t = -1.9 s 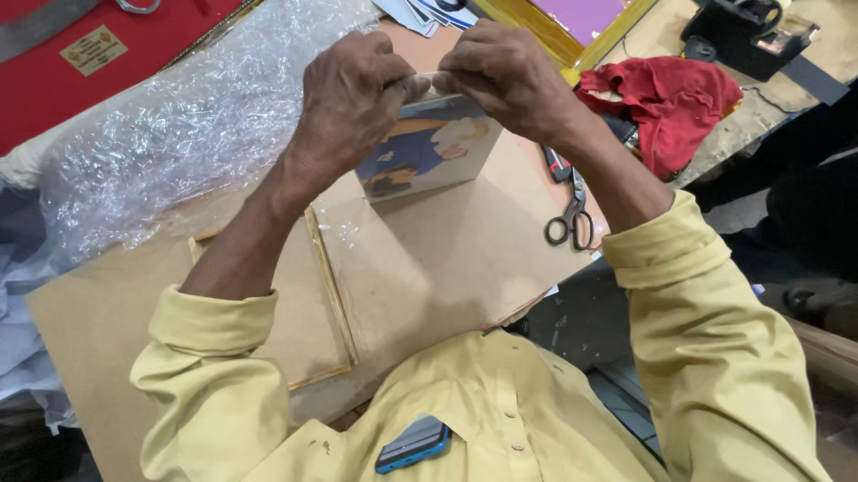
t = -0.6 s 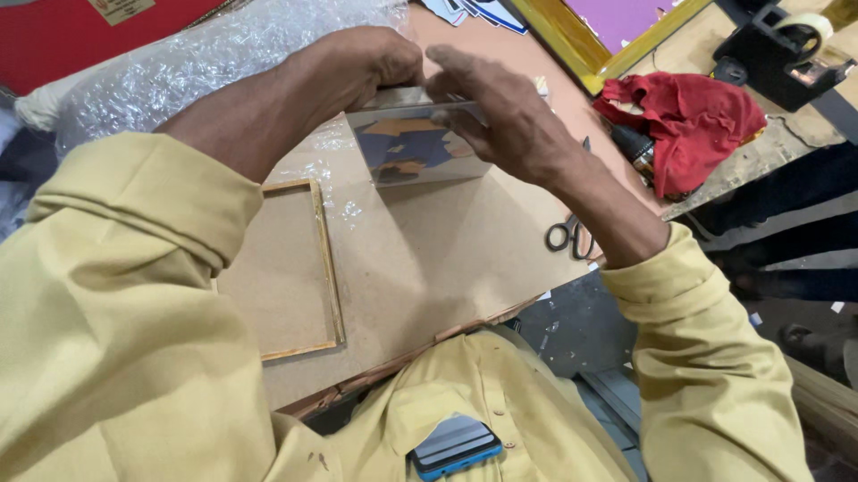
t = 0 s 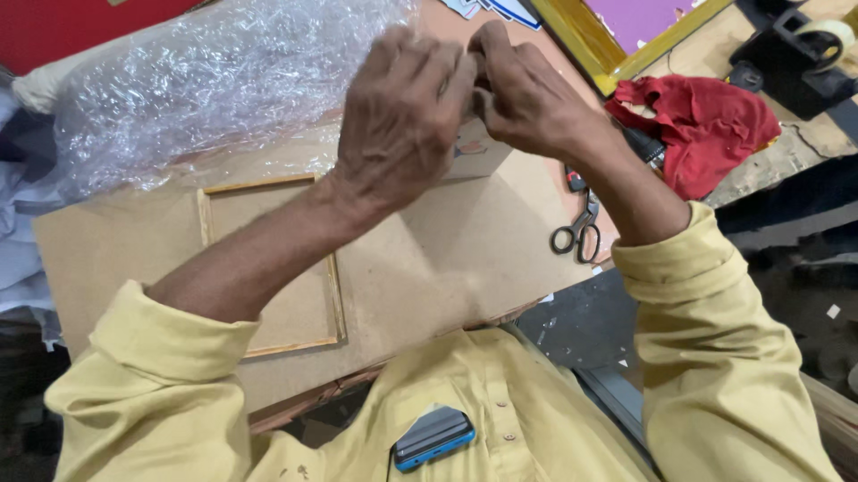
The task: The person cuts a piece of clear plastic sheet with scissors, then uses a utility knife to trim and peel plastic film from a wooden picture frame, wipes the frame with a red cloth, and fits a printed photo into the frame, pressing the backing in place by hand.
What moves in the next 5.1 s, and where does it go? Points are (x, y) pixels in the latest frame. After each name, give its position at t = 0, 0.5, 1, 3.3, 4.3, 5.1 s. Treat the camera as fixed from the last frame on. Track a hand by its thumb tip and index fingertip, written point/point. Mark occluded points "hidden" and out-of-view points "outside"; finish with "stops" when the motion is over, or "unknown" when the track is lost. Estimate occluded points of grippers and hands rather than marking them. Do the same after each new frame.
plastic-wrapped wooden photo frame: (469, 145) (431, 147) (425, 148) (449, 154) (458, 131) (456, 129)
left hand: (450, 77)/(452, 49) (417, 55)/(405, 35) (377, 59)/(355, 65) (385, 140)/(377, 122) (527, 58)/(518, 59) (533, 64)/(501, 80)
right hand: (474, 92)/(478, 59) (429, 34)/(421, 20) (396, 99)/(392, 83) unknown

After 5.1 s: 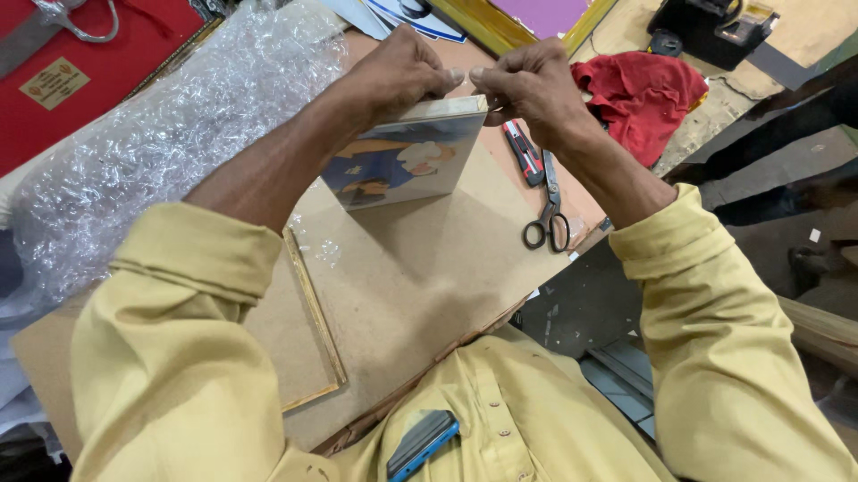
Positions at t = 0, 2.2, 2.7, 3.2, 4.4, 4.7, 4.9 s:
plastic-wrapped wooden photo frame: (402, 154) (431, 185) (427, 264) (419, 270) (422, 309) (458, 338) (430, 377)
large metal scissors: (551, 209) (551, 209) (551, 209) (551, 209) (550, 210) (570, 250) (606, 319)
left hand: (459, 78)/(433, 100) (392, 159)/(387, 152) (450, 359)/(436, 349) (462, 353)/(449, 322) (432, 361)/(420, 356) (462, 383)/(452, 331) (477, 363)/(517, 259)
right hand: (478, 70)/(481, 90) (491, 170)/(502, 124) unknown

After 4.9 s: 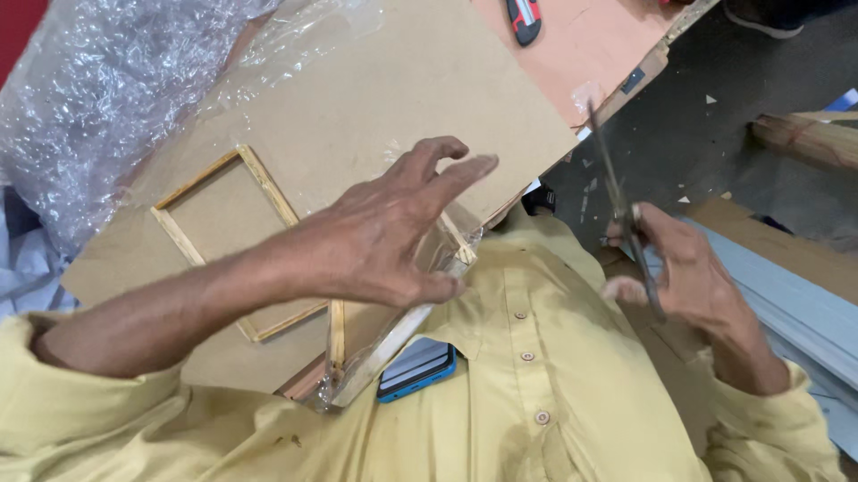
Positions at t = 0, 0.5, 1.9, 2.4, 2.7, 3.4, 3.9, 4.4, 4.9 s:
plastic-wrapped wooden photo frame: (382, 315) (395, 292) (383, 299) (366, 304) (357, 319) (359, 262) (459, 178) (445, 233) (461, 216)
large metal scissors: (622, 214) (557, 282) (609, 268) (602, 262) (581, 244) (728, 62) (783, 19) (715, 156) (648, 204)
left hand: (444, 290)/(487, 152) (467, 269)/(483, 243) (467, 225)/(516, 199) (439, 242)/(446, 238) (468, 259)/(450, 257) (442, 335)/(433, 304) (364, 317)/(397, 296) (350, 315)/(372, 303) (528, 146)/(515, 132)
right hand: (603, 297)/(624, 242) (542, 365)/(606, 295) (614, 372)/(696, 299) (621, 381)/(726, 261) (633, 355)/(699, 215) (747, 209)/(809, 116) (785, 130)/(826, 124) (677, 218)/(708, 215) (623, 278)/(697, 230)

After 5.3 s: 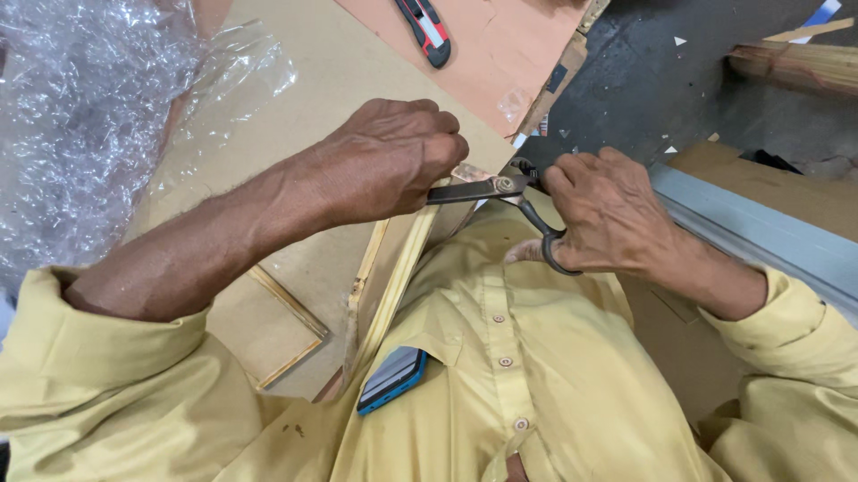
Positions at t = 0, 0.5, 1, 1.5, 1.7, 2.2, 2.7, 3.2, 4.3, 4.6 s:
plastic-wrapped wooden photo frame: (398, 261) (391, 265) (373, 270) (371, 271) (372, 275) (359, 288) (358, 232) (390, 233) (302, 262) (358, 306)
large metal scissors: (504, 187) (510, 175) (606, 145) (526, 155) (512, 148) (590, 59) outside (646, 115) (590, 115) (582, 129)
left hand: (428, 178)/(434, 167) (443, 155)/(448, 147) (419, 185)/(443, 141) (444, 178)/(444, 167) (443, 186)/(448, 166) (425, 199)/(382, 149) (415, 273)/(391, 239) (434, 138)/(410, 135) (291, 329)/(293, 299) (361, 387)/(356, 351)
right hand: (513, 261)/(566, 196) (522, 221)/(573, 190) (637, 244)/(685, 103) (570, 248)/(614, 116) (581, 218)/(641, 115) (647, 163)/(717, 13) (680, 126)/(755, 49) (651, 211)/(684, 117) (613, 192)/(648, 172) (593, 216)/(625, 202)

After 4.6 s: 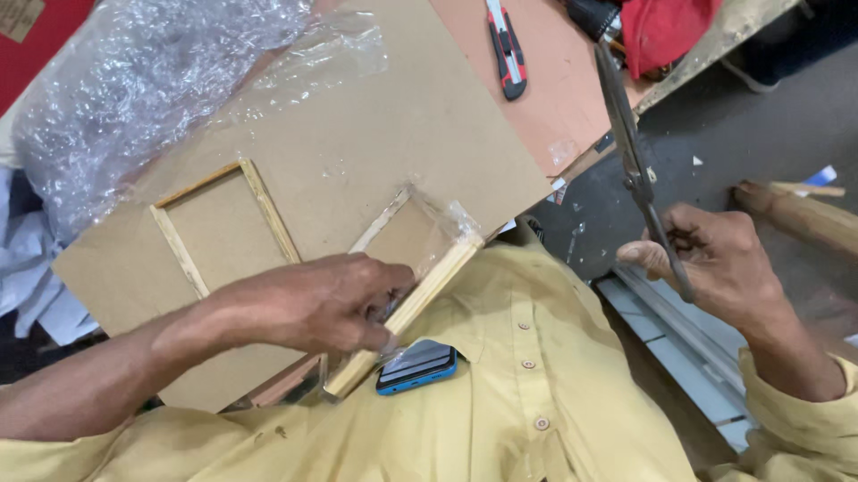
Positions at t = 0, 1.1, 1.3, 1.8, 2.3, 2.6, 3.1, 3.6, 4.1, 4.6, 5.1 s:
plastic-wrapped wooden photo frame: (402, 268) (370, 299) (361, 301) (361, 302) (362, 293) (351, 296) (340, 303) (360, 313) (364, 269) (419, 217) (425, 244)
large metal scissors: (638, 181) (556, 286) (535, 283) (501, 268) (541, 246) (654, 252) (587, 240) (559, 221) (729, 49) (809, 112) (663, 238)
left hand: (389, 338)/(388, 307) (426, 249)/(417, 242) (427, 244)/(415, 240) (422, 236)/(413, 234) (418, 169)/(443, 158) (407, 224)/(432, 198) (415, 247)/(420, 237) (442, 232)/(453, 215) (441, 330)/(419, 300) (323, 336)/(344, 322) (386, 244)/(386, 185)
right hand: (628, 258)/(657, 256) (549, 364)/(616, 316) (523, 363)/(591, 306) (490, 346)/(556, 300) (552, 314)/(602, 280) (665, 367)/(716, 267) (640, 365)/(687, 238) (643, 274)/(677, 195) (728, 178)/(811, 126) (741, 222)/(780, 221) (632, 304)/(670, 284)

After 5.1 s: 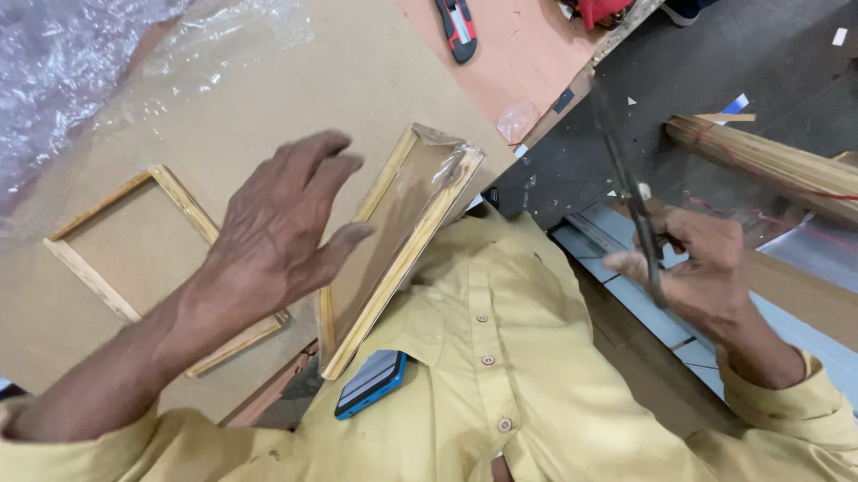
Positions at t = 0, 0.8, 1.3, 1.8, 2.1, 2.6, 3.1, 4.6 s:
plastic-wrapped wooden photo frame: (395, 234) (406, 233) (411, 228) (402, 231) (391, 238) (379, 248) (373, 253) (399, 211)
large metal scissors: (633, 194) (524, 174) (515, 170) (589, 147) (614, 139) (575, 131) (572, 119) outside
left hand: (353, 241)/(341, 175) (460, 138)/(464, 138) (462, 138)/(472, 133) (468, 40)/(495, 47) (470, 155)/(452, 140) (484, 140)/(491, 136) (496, 145)/(502, 140) (575, 243)/(573, 226)
right hand: (610, 264)/(641, 238) (518, 251)/(573, 193) (524, 240)/(579, 199) (616, 233)/(666, 172) (643, 230)/(684, 116) (652, 190)/(686, 97) (648, 185)/(680, 77) outside

